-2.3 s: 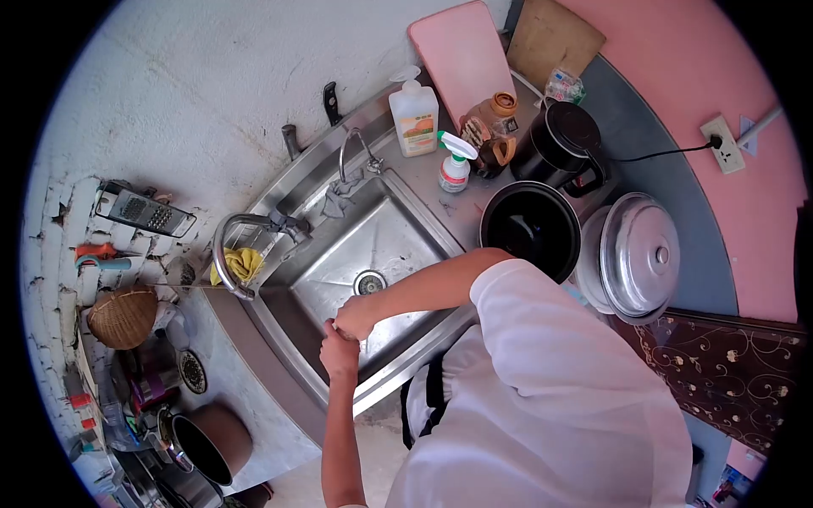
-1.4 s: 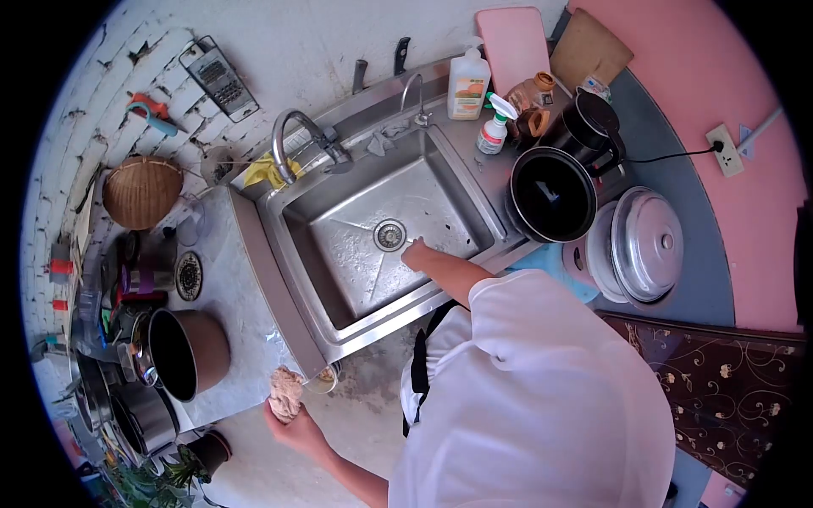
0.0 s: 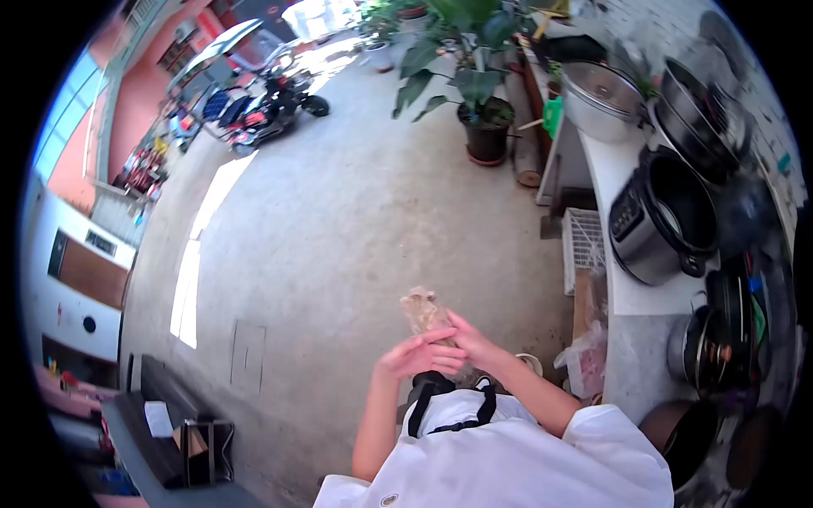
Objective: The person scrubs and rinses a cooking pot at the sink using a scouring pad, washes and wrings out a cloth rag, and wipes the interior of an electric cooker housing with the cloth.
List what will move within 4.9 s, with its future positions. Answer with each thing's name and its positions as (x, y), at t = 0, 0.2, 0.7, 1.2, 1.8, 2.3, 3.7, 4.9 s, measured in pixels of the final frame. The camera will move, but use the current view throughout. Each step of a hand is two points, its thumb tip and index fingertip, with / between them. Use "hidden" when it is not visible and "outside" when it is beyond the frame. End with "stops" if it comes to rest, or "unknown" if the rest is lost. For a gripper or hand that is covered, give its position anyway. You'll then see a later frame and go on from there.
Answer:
beige cloth rag: (424, 315) (468, 254) (522, 178) (610, 229) (741, 293) (684, 203) (650, 184) (636, 183)
left hand: (416, 339)/(453, 332) (434, 283)/(458, 287) (510, 180)/(529, 194) (596, 221)/(617, 216) (632, 143)/(634, 137) (668, 166)/(672, 158) (665, 165)/(669, 156) (666, 164)/(664, 157)
right hand: (439, 325)/(430, 319) (466, 268)/(463, 259) (523, 189)/(529, 176) (598, 239)/(594, 234) (755, 282)/(754, 314) (691, 203)/(687, 205) (655, 183)/(658, 189) (653, 178)/(647, 189)

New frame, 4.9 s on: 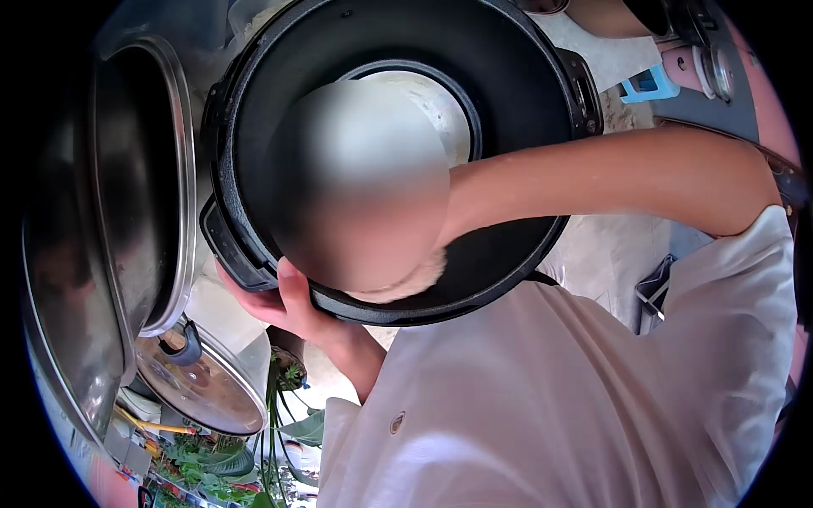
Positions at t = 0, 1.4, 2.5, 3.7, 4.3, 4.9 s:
beige cloth rag: (404, 279) (457, 136) (368, 86) (387, 128) (398, 79) (419, 169)
black electric cooker housing: (396, 152) (432, 144) (416, 144) (418, 144) (415, 141) (411, 145)
left hand: (280, 256)/(221, 245) (304, 237)/(225, 191) (306, 228)/(222, 196) (307, 228)/(224, 192) (311, 228)/(223, 192) (302, 232)/(220, 196)
right hand: (340, 248)/(340, 226) (471, 139)/(456, 130) (381, 38)/(381, 22) (384, 148)/(380, 114) (407, 117)/(393, 89) (464, 201)/(459, 183)

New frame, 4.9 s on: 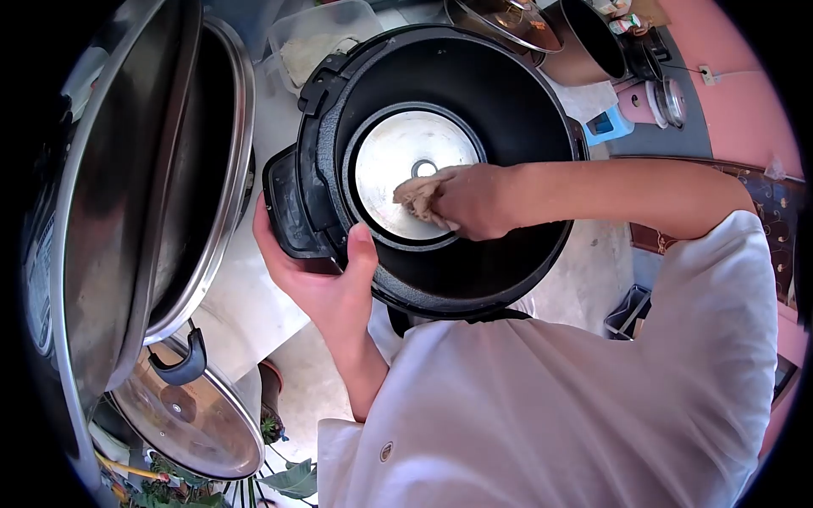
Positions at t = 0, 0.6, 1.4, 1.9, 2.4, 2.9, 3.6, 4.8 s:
beige cloth rag: (427, 199) (453, 152) (455, 152) (385, 198) (392, 189) (384, 184) (392, 173) (431, 229)
right hand: (467, 226)/(460, 212) (436, 170)/(434, 138) (430, 153)/(429, 110) (388, 202)/(369, 178) (383, 199)/(369, 180) (379, 197)/(368, 183) (414, 176)/(387, 133) (441, 230)/(445, 217)

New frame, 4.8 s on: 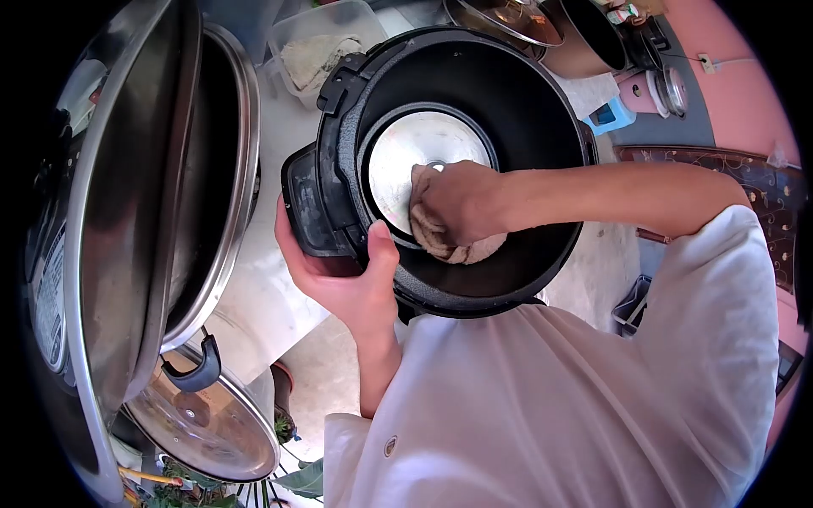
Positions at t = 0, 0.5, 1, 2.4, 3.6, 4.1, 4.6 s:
beige cloth rag: (441, 226) (443, 145) (422, 223) (473, 152) (424, 213) (401, 150) (476, 140)
black electric cooker housing: (447, 171) (449, 173) (452, 173) (437, 163) (453, 169) (451, 167) (471, 168)
right hand: (450, 227)/(454, 214) (473, 150)/(462, 127) (418, 225)/(395, 225) (446, 180)/(415, 178) (479, 239)/(450, 243) (414, 166)/(390, 150) (473, 179)/(480, 175)

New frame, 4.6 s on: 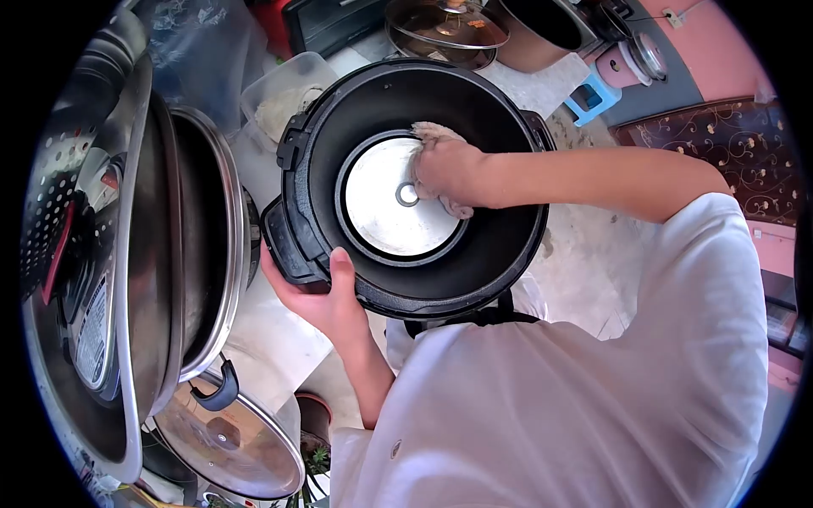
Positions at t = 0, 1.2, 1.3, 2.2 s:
beige cloth rag: (438, 159) (585, 124) (549, 135) (553, 232)
black electric cooker housing: (410, 190) (470, 184) (466, 188) (465, 231)
left hand: (340, 245)/(271, 233) (456, 260)/(453, 252) (449, 263)/(448, 254) (468, 254)/(474, 255)
right hand: (443, 195)/(450, 190) (590, 106)/(574, 78) (561, 131)/(555, 96) (557, 258)/(553, 230)

